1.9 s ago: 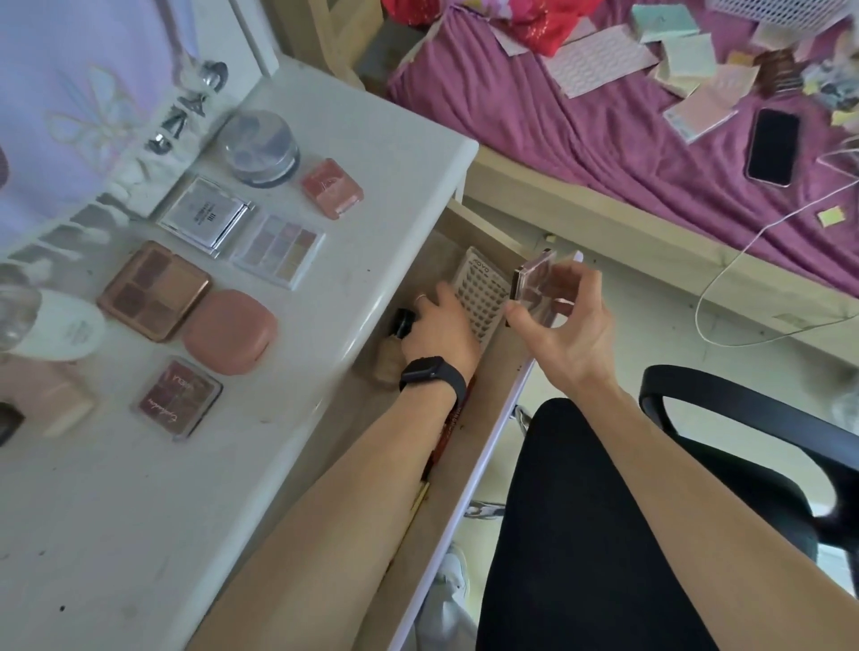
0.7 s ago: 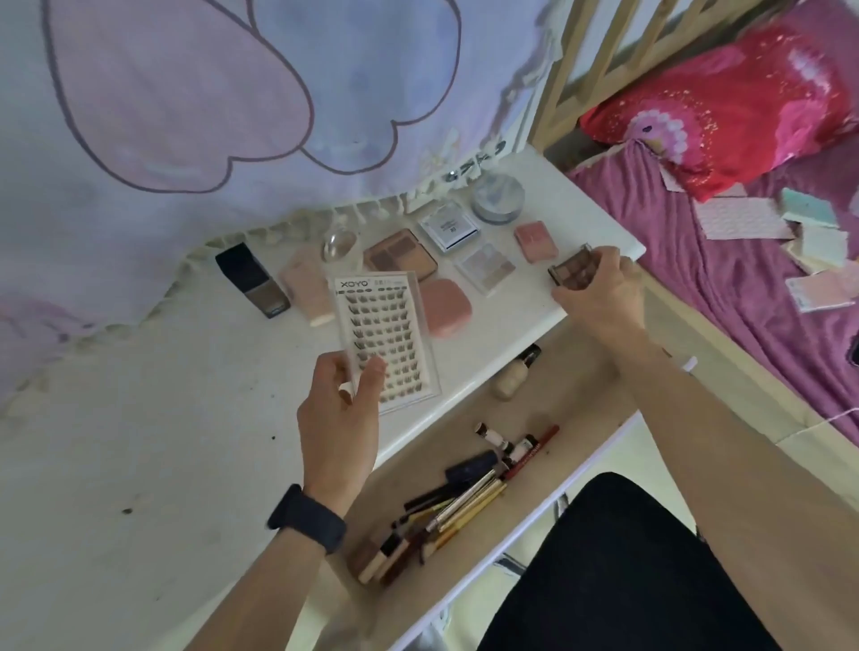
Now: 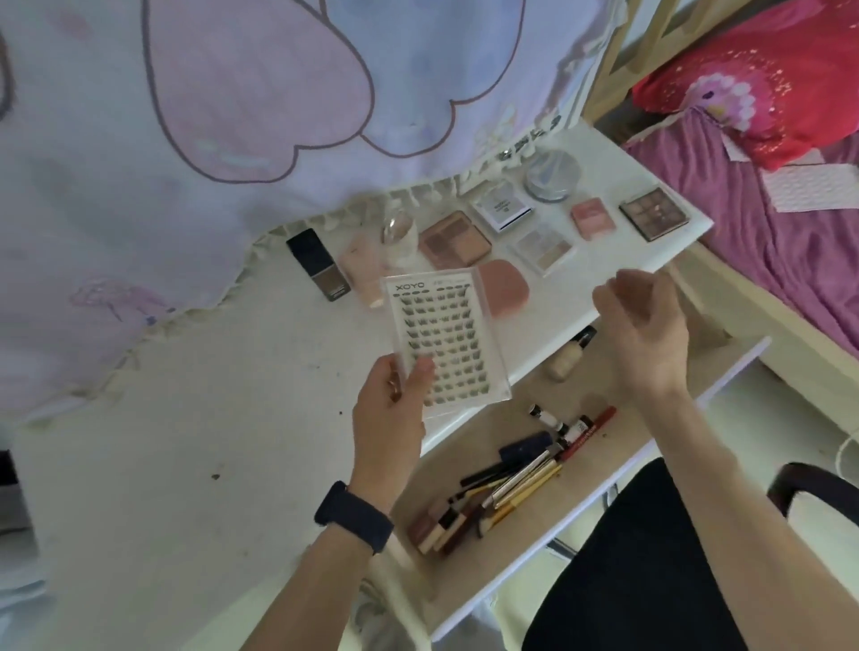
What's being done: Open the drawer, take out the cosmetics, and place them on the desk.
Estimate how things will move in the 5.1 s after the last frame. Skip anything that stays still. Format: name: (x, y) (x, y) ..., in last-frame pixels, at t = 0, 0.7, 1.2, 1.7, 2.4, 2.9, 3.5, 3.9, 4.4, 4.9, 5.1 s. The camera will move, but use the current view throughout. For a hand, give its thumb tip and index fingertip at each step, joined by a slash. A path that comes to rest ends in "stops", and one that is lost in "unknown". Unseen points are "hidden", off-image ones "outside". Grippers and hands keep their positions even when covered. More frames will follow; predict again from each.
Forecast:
clear false eyelash box: (446, 341) (188, 467) (150, 433) (99, 437) (114, 433) stops
beige foundation bottle with round black cap: (570, 354) (570, 354) (570, 354) (570, 354) (570, 354) (567, 347) (683, 286) (619, 230) (604, 240) (602, 237) (598, 227)
left hand: (426, 356)/(426, 371) (85, 495)/(103, 470) (109, 474)/(87, 435) (143, 468)/(135, 427) (511, 497)/(515, 453) (531, 454)/(510, 419) (561, 364)/(580, 319) (555, 356)/(585, 302) (575, 326)/(568, 294) (610, 253)/(593, 248) (614, 245)/(586, 254)
right hand: (602, 290)/(619, 275) (271, 458)/(278, 438) (275, 463)/(286, 449) (266, 463)/(269, 430) (590, 475)/(587, 455) (544, 349)/(572, 372) (653, 304)/(667, 298) (606, 243)/(621, 231) (593, 267)/(609, 244) stops

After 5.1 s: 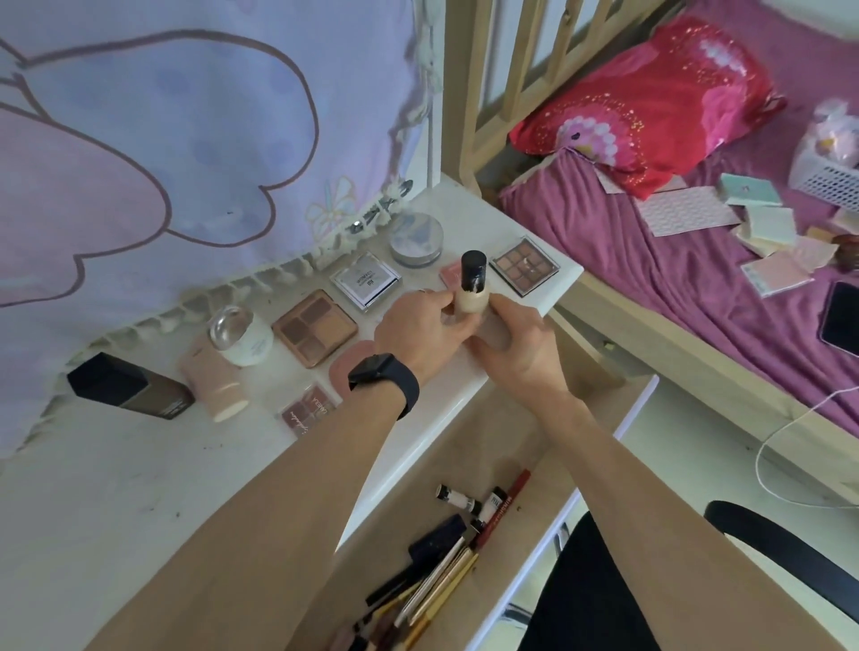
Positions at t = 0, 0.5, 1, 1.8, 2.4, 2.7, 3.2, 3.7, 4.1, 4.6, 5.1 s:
beige foundation bottle with round black cap: (471, 286) (465, 166) (456, 182) (459, 192) stops
navy rectangular cosmetic tube: (438, 538) (438, 538) (438, 538) (443, 544) (447, 548) (449, 561) (447, 540) (134, 557) (21, 475) (35, 512) (73, 483)
gold mascara tube: (440, 584) (440, 584) (440, 584) (450, 573) (457, 565) (458, 572) (448, 563) (151, 625) (69, 517) (101, 491) (89, 478)
slim silver makeup pencil: (429, 581) (429, 581) (429, 581) hidden hidden hidden hidden (166, 624) (89, 527) (104, 464) (107, 471)
red makeup pencil: (501, 507) (501, 507) (501, 507) (501, 507) hidden hidden hidden (305, 574) (101, 468) (119, 459) (127, 468)
small white tube with black ends: (490, 506) (490, 506) (490, 506) (490, 506) hidden hidden hidden (328, 555) (128, 447) (159, 459) (143, 431)
left hand: (481, 311)/(457, 321) (476, 188)/(448, 216) (461, 172)/(443, 219) (463, 512)/(472, 493) (452, 582)/(426, 547) (446, 587)/(429, 562) (438, 581)/(433, 552) (167, 582)/(155, 575) (56, 477)/(46, 492) (51, 533)/outside (116, 518)/(57, 473)
right hand: (471, 333)/(480, 311) (460, 344)/(469, 308) (462, 346)/(470, 309) (484, 407)/(490, 373) (478, 533)/(483, 495) (479, 532)/(478, 498) (488, 522)/(487, 507) (316, 583)/(312, 582) (117, 465)/(133, 459) (125, 497)/(146, 440) (162, 486)/(136, 445)

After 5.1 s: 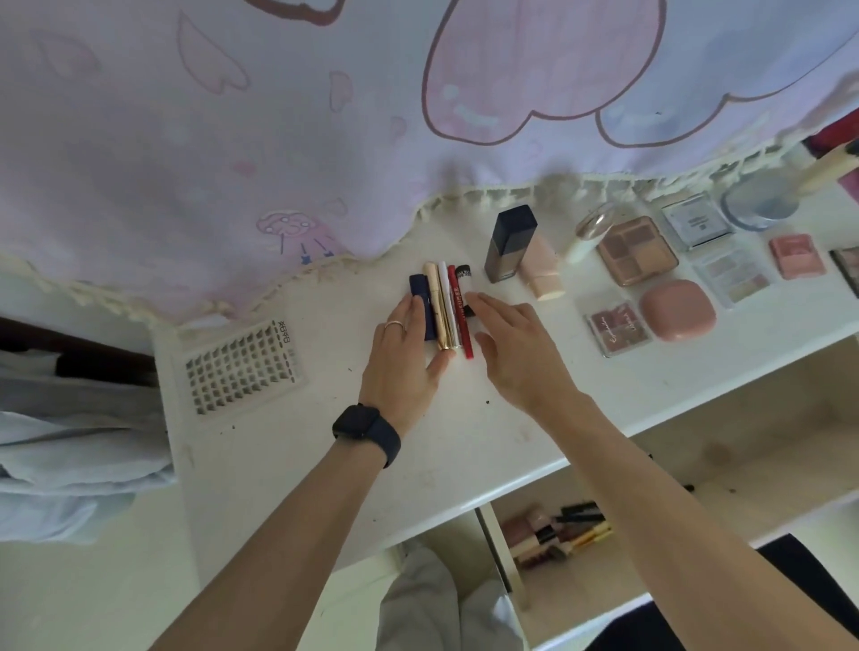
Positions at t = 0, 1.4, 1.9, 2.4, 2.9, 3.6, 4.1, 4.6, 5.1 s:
navy rectangular cosmetic tube: (421, 305) (410, 280) (422, 290) stops
gold mascara tube: (438, 306) (439, 275) (449, 296) stops
slim silver makeup pencil: (448, 306) (451, 272) (464, 291) stops
red makeup pencil: (460, 310) (465, 279) (472, 282) stops
small white tube with black ends: (466, 286) (484, 277) stops
black eyeliner pen: hidden hidden (647, 514) (632, 505) (632, 509) (675, 466) (375, 334) (383, 305) (380, 317)
thick yellow makeup brush: hidden hidden (653, 534) (639, 522) (637, 523) (681, 516) (397, 381) (398, 335) (396, 314)
thin black makeup pencil: (674, 494) (674, 494) (677, 496) (653, 497) (652, 510) (769, 502) (448, 347) (404, 311) (403, 306)
left hand: (449, 345)/(415, 292) (487, 323)/(485, 291) (616, 551)/(632, 525) (620, 527)/(603, 504) (606, 521)/(600, 504) (703, 507)/(691, 495) (401, 334)/(379, 338) (386, 342)/(379, 302) (395, 356)/(386, 315)
right hand: (484, 336)/(472, 294) (579, 448)/(569, 415) (682, 492)/(682, 464) (678, 502)/(674, 482) (682, 502)/(682, 497) (780, 538)/(762, 535) (471, 376)/(463, 374) (407, 376)/(412, 348) (422, 375)/(422, 349)

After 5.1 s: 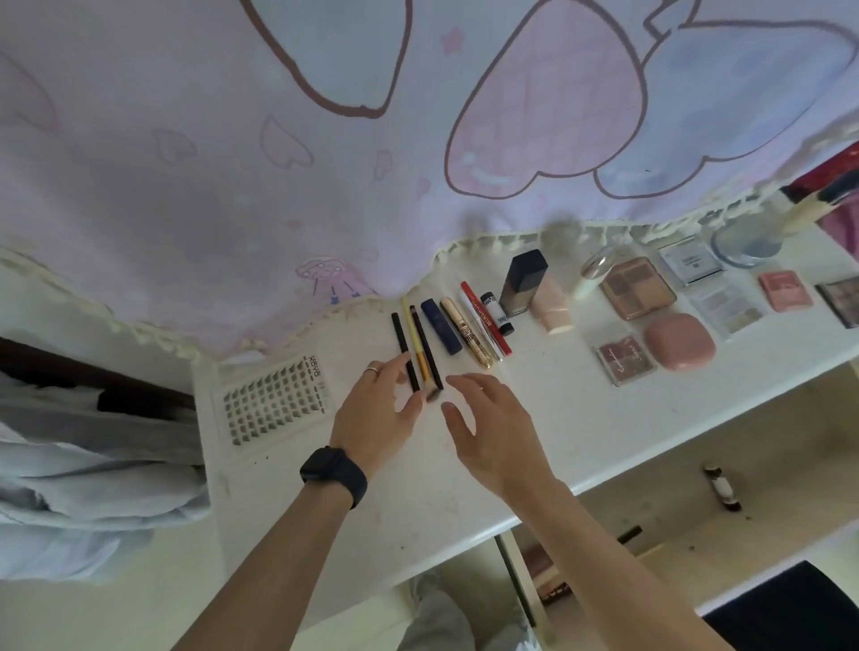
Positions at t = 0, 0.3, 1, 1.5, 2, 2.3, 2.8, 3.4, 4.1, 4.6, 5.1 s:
small white tube with black ends: (722, 487) (722, 487) (710, 481) (708, 513) (764, 531) (678, 487) (442, 390) (386, 365) (395, 365) stops
long black eyebrow pencil: (625, 537) (630, 544) (640, 558) (645, 561) (657, 513) (550, 466) (378, 384) (364, 372) (383, 377) stops
thin yellow makeup brush: (647, 552) (655, 553) (667, 554) (666, 541) (666, 525) (557, 461) (388, 392) (377, 386) (391, 382) stops
brown makeup pencil with silver cap: hidden (636, 581) (636, 581) (636, 581) (636, 581) (636, 581) (636, 581) (636, 581) (636, 581) (648, 588) (711, 559)
bunch of concealer and lip gloss tubes: (545, 575) (545, 575) (545, 575) (545, 575) (545, 575) (545, 575) (545, 575) (545, 575) hidden hidden (621, 585)
left hand: (419, 387)/(410, 349) (522, 502)/(529, 478) (613, 557)/(607, 545) (618, 569)/(615, 564) (660, 531)/(658, 534) (550, 455)/(548, 451) (388, 364)/(370, 367) (366, 362)/(357, 347) (616, 601)/(614, 567) (583, 585)/(573, 571) (600, 588)/(605, 597)
right hand: (446, 404)/(444, 381) (636, 542)/(629, 520) (714, 491)/(721, 474) (706, 497)/(696, 498) (771, 522)/(750, 519) (686, 477)/(662, 471) (438, 384)/(449, 369) (401, 367)/(402, 353) (651, 569)/(631, 548) (628, 569)/(614, 551) (696, 543)/(687, 540)

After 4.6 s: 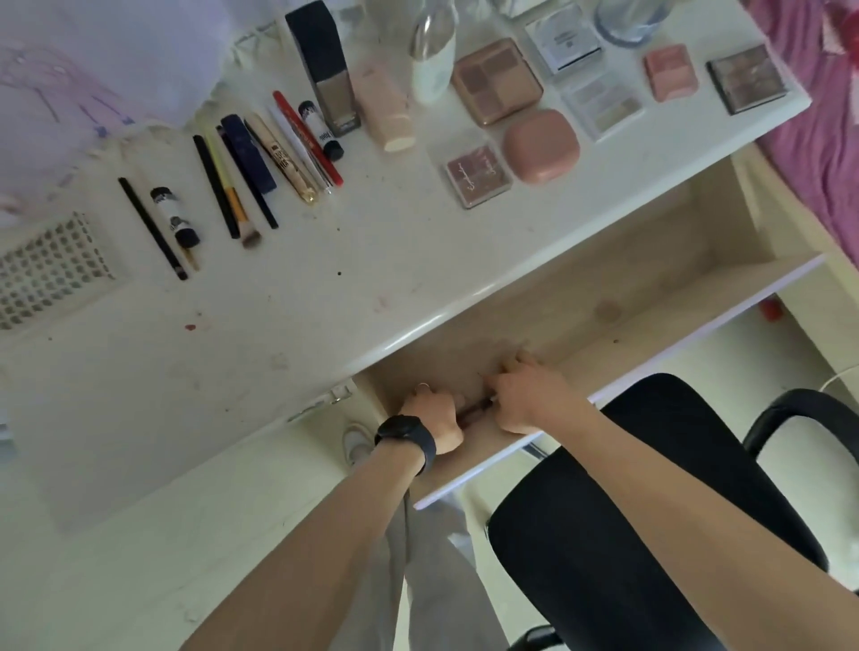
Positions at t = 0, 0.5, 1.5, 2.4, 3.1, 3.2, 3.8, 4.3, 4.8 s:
thick yellow makeup brush: (232, 195) (232, 195) (232, 195) (233, 162) (267, 176) (283, 186) (310, 221) (289, 211) (399, 210)
thin yellow makeup brush: (174, 236) (174, 236) (174, 236) (174, 236) (174, 236) (174, 236) (174, 236) (269, 247) (397, 208)
brown makeup pencil with silver cap: (478, 408) (532, 370) (205, 205) (223, 187) stops
bunch of concealer and lip gloss tubes: hidden (470, 413) (78, 211) (135, 229) (145, 210) stops
left hand: (456, 422)/(451, 412) (468, 421)/(469, 428) (105, 205)/(92, 216) (136, 139)/(139, 134) (173, 128)/(153, 125) (177, 126)/(149, 119) (189, 126)/(159, 130) (185, 154)/(197, 171) (372, 148)/(373, 154)
right hand: (496, 402)/(490, 389) (556, 367)/(551, 366) (228, 241)/(241, 242) (218, 196)/(241, 195) (274, 196)/(290, 210) (293, 216)/(306, 225) (321, 255)/(330, 264) (302, 266)/(310, 270) (417, 271)/(404, 266)

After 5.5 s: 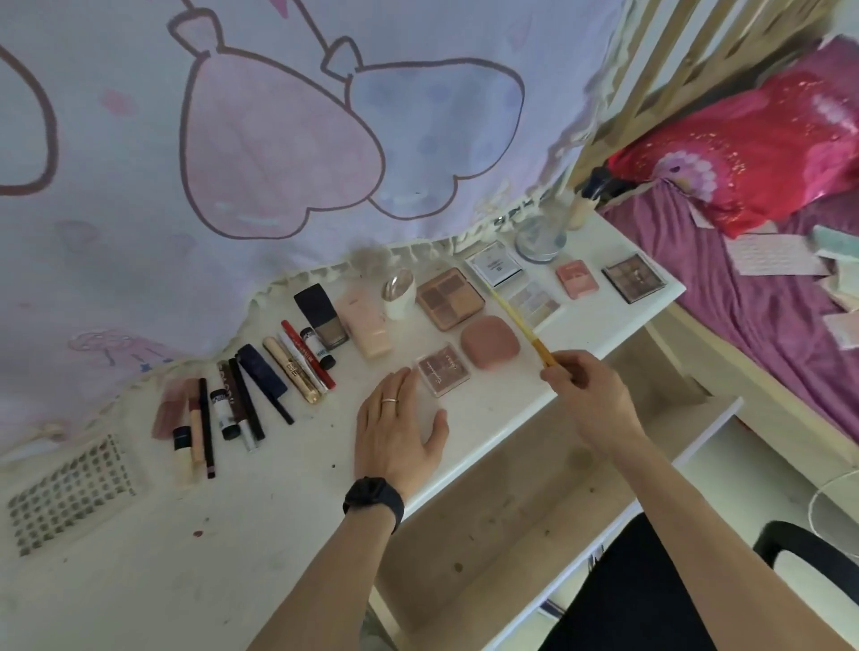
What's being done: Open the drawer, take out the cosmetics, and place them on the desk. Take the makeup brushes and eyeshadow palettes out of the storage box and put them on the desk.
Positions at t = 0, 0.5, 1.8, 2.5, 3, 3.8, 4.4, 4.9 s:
thick yellow makeup brush: (529, 333) (416, 389) (420, 410) stops
thin yellow makeup brush: (533, 337) (417, 382) (423, 396) stops
wooden drawer with lilac front: (550, 503) (550, 503) (550, 503) (550, 503) (544, 485) (538, 468) (537, 461) (532, 432)
left hand: (437, 411)/(410, 373) (393, 433)/(379, 402) (284, 542)/(276, 481) (380, 618)/(408, 555) (386, 540)/(416, 487) (390, 530)/(417, 478) (386, 538)/(408, 482) (395, 519)/(413, 468)
right hand: (549, 367)/(546, 361) (447, 415)/(439, 417) (461, 625)/(453, 590) outside (531, 643)/(529, 610) (453, 598)/(492, 571) (495, 567)/(497, 542) (558, 477)/(567, 463)

